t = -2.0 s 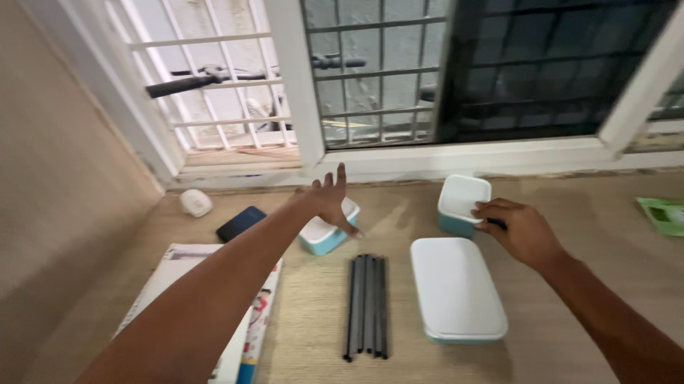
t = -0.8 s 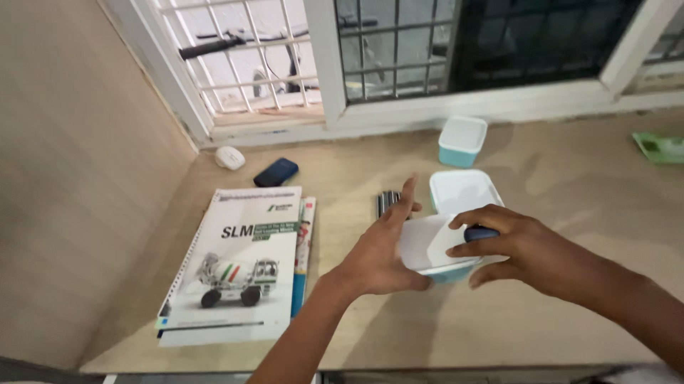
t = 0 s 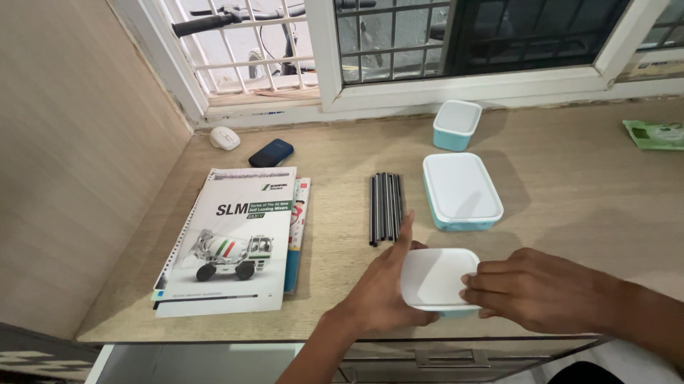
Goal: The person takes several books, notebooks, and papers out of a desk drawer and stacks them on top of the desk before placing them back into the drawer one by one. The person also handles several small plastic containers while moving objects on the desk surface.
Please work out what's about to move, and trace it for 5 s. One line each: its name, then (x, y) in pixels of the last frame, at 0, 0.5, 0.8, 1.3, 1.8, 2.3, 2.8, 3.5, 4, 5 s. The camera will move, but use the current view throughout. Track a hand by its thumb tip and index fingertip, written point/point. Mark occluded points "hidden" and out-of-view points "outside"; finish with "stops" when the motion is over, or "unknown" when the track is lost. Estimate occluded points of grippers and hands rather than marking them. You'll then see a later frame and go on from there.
small teal plastic container: (447, 301) (442, 297) (427, 286) (427, 286) (427, 286) (427, 286) (420, 289) (418, 287) (422, 287) (376, 296)
white container lid: (439, 277) (437, 260) (405, 220) (396, 228) (441, 248) (444, 272) (432, 288) (430, 285) (435, 286) (390, 291)
small dark blue rounded case: hidden hidden (522, 238) (425, 291) (439, 290) hidden hidden hidden hidden hidden
left hand: (434, 322)/(406, 209) (438, 296)/(408, 229) (396, 240)/(403, 230) (375, 233)/(363, 208) (409, 272)/(403, 258) (387, 276)/(404, 241) (395, 265)/(397, 254) (406, 265)/(402, 257) (405, 268)/(404, 256) (360, 273)/(359, 274)
right hand: (490, 319)/(471, 293) (485, 275)/(478, 264) (505, 244)/(495, 227) (431, 307)/(418, 288) (479, 237)/(472, 227) (474, 280)/(483, 256) (463, 275)/(461, 251) (466, 267)/(459, 249) (466, 261)/(458, 246) (415, 260)/(413, 250)

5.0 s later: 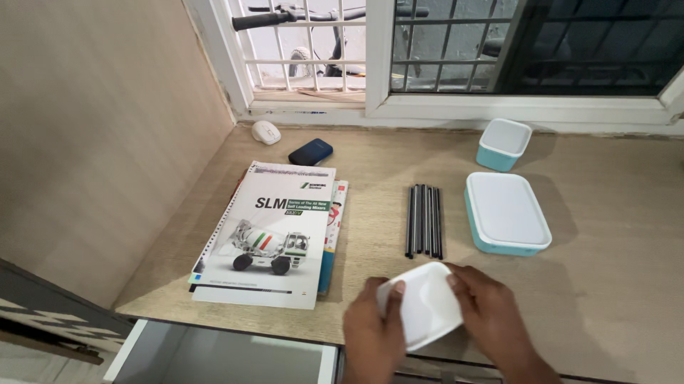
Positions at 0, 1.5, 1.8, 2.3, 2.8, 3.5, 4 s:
small teal plastic container: (421, 310) (395, 244) (448, 176) (434, 146) stops
white container lid: (421, 306) (396, 242) (451, 176) (431, 139) stops
small teal container with white lid: (503, 144) (503, 144) (503, 144) (503, 144) (490, 150) (474, 148) (472, 146)
left hand: (396, 283)/(392, 285) (363, 213)/(382, 220) (433, 176)/(410, 160) (417, 141)/(416, 143) (418, 139)/(414, 146) (422, 143)/(417, 150) (414, 149)/(400, 155)
right hand: (451, 278)/(449, 268) (417, 209)/(415, 197) (475, 156)/(466, 156) (443, 137)/(454, 138) (481, 154)/(497, 134) (465, 155)/(471, 134) (467, 154)/(472, 124)

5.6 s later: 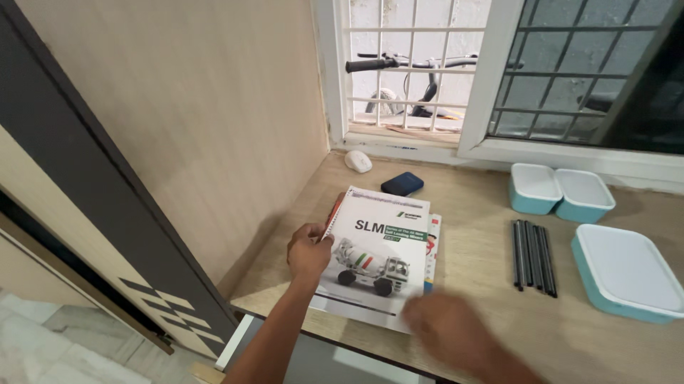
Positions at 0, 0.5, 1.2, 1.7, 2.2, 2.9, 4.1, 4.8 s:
white SLM mixer truck booklet: (372, 256) (375, 254) (373, 252) (362, 256) (370, 295) outside (326, 359) (311, 351)
white desk drawer with wooden front: (326, 361) (328, 371) (331, 382) outside stops
left hand: (330, 236)/(321, 230) (328, 250)/(310, 238) (324, 252)/(315, 251) (308, 251)/(303, 249) (305, 282)/(308, 281) outside (322, 377)/(329, 320) outside/(316, 318)

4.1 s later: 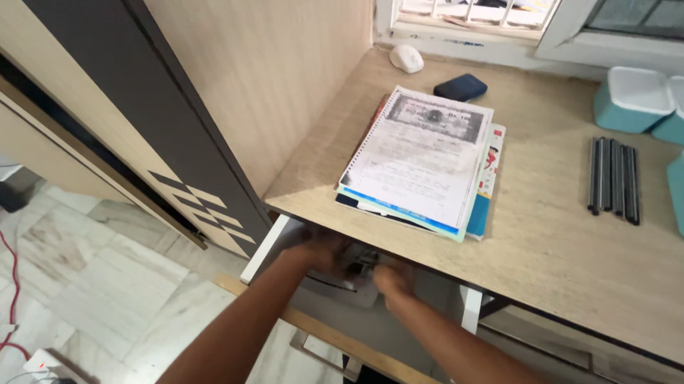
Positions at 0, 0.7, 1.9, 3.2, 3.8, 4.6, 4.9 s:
white SLM mixer truck booklet: (351, 272) (336, 262) (347, 265) stops
spiral-bound stamp paper document: (420, 156) (420, 156) (420, 156) (402, 159) (386, 192) (352, 282) (349, 321)
left hand: (348, 288)/(355, 236) (331, 296)/(342, 233) (331, 308)/(325, 269) (334, 167)/(328, 146) (322, 234)/(330, 179) (275, 271)/(290, 207) (249, 308)/(294, 238)
right hand: (379, 271)/(391, 251) (347, 295)/(339, 258) (341, 307)/(340, 273) (339, 277)/(347, 287) (452, 234)/(420, 256) (421, 299)/(416, 258) (417, 343)/(421, 316)

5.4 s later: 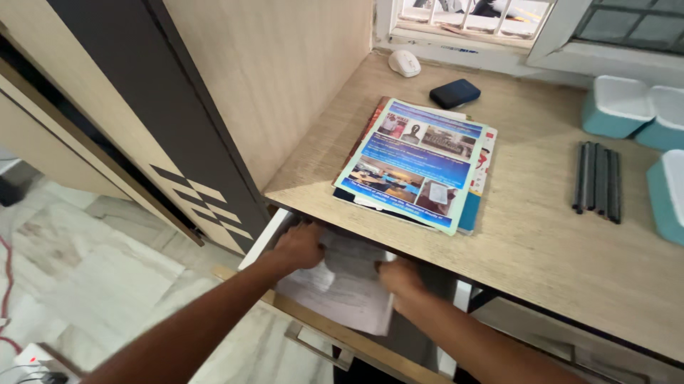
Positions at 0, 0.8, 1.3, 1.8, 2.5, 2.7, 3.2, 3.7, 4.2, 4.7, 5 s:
spiral-bound stamp paper document: (342, 283) (351, 277) (345, 265) (347, 264) (365, 267) (373, 261) stops
blue photo brochure with green border: (413, 164) (413, 164) (413, 164) (413, 164) (413, 164) (413, 164) (420, 172) (412, 171) (415, 176) (431, 179) (405, 174)
left hand: (327, 251)/(317, 231) (323, 305)/(335, 227) (322, 302)/(334, 232) (328, 291)/(335, 228) (344, 305)/(346, 250) (350, 282)/(350, 258) (367, 196)/(338, 167) (353, 182)/(338, 176) (343, 193)/(337, 184) (359, 219)/(366, 193) (340, 185)/(348, 172)
right hand: (378, 265)/(383, 263) (369, 251)/(378, 243) (352, 306)/(379, 238) (361, 301)/(368, 253) (363, 332)/(367, 294) (404, 321)/(396, 289) (451, 209)/(478, 195) (453, 200)/(476, 198) (484, 180)/(457, 208) (475, 191)/(479, 174) (457, 200)/(459, 183)

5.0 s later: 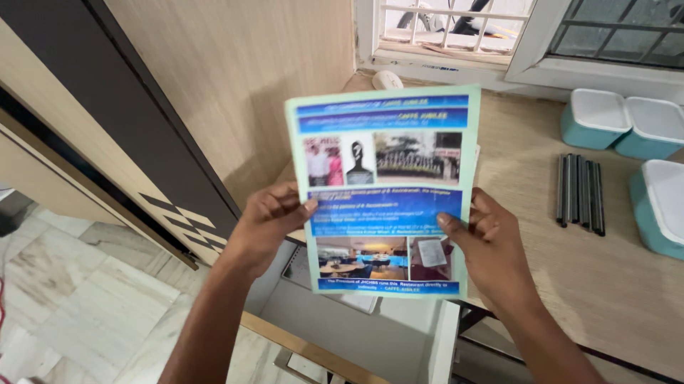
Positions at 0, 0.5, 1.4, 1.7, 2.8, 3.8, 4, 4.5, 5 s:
blue photo brochure with green border: (383, 194) (322, 328) (329, 296) (332, 285) (330, 275) (336, 277) (338, 284) stops
left hand: (317, 207)/(326, 192) (241, 275)/(265, 269) (310, 276)/(314, 250) (326, 291)/(326, 257) (310, 301)/(319, 264) (316, 303)/(319, 267) (324, 303)/(324, 269) (340, 257)/(341, 239) (356, 198)/(339, 174)
right hand: (437, 217)/(440, 199) (407, 339)/(387, 301) (366, 291)/(366, 288) (362, 272)/(362, 274) (338, 309)/(356, 260) (331, 317)/(345, 289) (336, 327)/(347, 314) (348, 328)/(351, 314) (430, 217)/(443, 197)

